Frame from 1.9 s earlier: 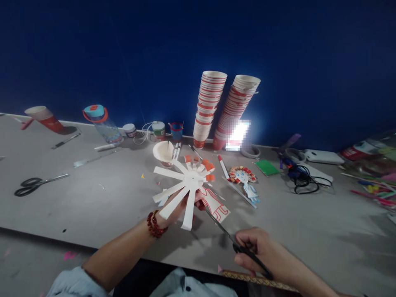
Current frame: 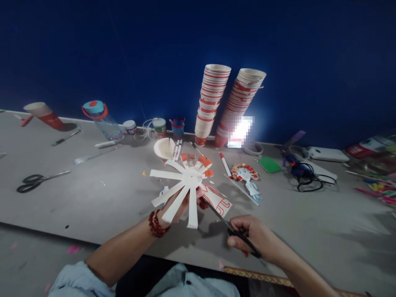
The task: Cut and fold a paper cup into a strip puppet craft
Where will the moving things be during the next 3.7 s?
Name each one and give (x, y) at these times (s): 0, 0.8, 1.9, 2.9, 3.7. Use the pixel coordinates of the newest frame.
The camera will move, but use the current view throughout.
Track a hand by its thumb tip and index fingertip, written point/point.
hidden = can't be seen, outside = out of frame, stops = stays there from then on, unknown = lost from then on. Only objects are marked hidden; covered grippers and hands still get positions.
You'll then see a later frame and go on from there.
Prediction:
black-handled scissors: (231, 229) (230, 227) (230, 227) (259, 216) (230, 206)
right hand: (225, 243)/(243, 240) (225, 239)/(241, 241) (225, 238)/(241, 239) (251, 231)/(248, 228) (213, 210)/(220, 206)

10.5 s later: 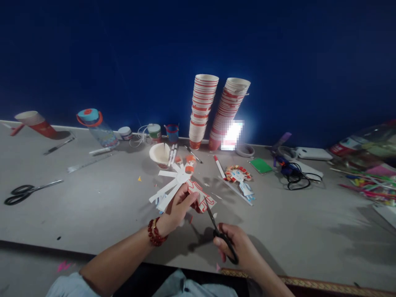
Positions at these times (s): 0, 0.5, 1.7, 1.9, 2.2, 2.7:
black-handled scissors: (218, 231) (217, 232) (216, 233) (216, 232) (216, 232) (219, 240)
right hand: (209, 238)/(221, 245) (210, 238)/(223, 246) (207, 243)/(226, 247) (207, 241)/(227, 246) (208, 243)/(227, 247) (211, 255)/(228, 253)

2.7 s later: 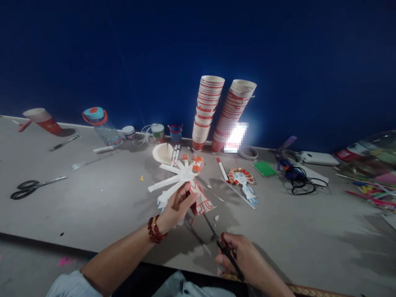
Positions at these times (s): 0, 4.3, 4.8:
black-handled scissors: (220, 243) (221, 233) (220, 232)
right hand: (212, 258)/(229, 256) (211, 241)/(230, 244) (212, 240)/(228, 244)

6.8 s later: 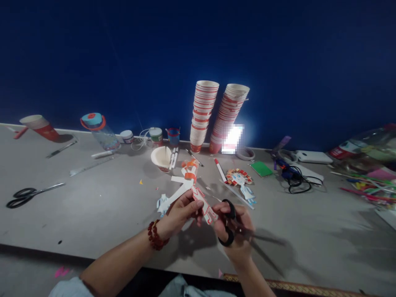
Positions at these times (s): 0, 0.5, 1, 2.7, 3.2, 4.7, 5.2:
paper cup puppet cut into strips: (190, 186) (188, 189) (192, 189) (194, 192) (198, 194) (198, 195) (193, 188)
black-handled scissors: (236, 225) (215, 245) (221, 237) (225, 221) (225, 223) (231, 217) (218, 211)
left hand: (203, 200)/(202, 204) (204, 208)/(211, 199) (206, 209)/(214, 200) (206, 208)/(214, 202) (206, 211)/(215, 205) (209, 213)/(218, 207) (206, 208)/(209, 197)
right hand: (217, 217)/(223, 211) (210, 230)/(214, 230) (213, 226)/(210, 224) (228, 224)/(235, 219) (226, 228)/(234, 221) (225, 225)/(237, 220) (206, 214)/(209, 207)

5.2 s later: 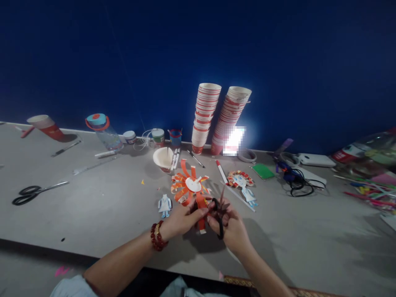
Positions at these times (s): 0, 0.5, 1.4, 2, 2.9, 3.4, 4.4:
paper cup puppet cut into strips: (194, 189) (195, 190) (214, 192) (212, 195) (198, 183) (197, 182) (193, 181)
black-handled scissors: (220, 212) (232, 202) (249, 206) (240, 190) (227, 222) (227, 219) (225, 214)
left hand: (207, 208)/(211, 198) (201, 207)/(210, 200) (208, 214)/(212, 195) (208, 207)/(207, 202) (200, 196)/(200, 189) (205, 199)/(202, 189) (209, 208)/(203, 203)
right hand: (208, 214)/(211, 208) (214, 203)/(221, 194) (234, 201)/(234, 201) (232, 189)/(228, 191) (213, 221)/(215, 213) unknown

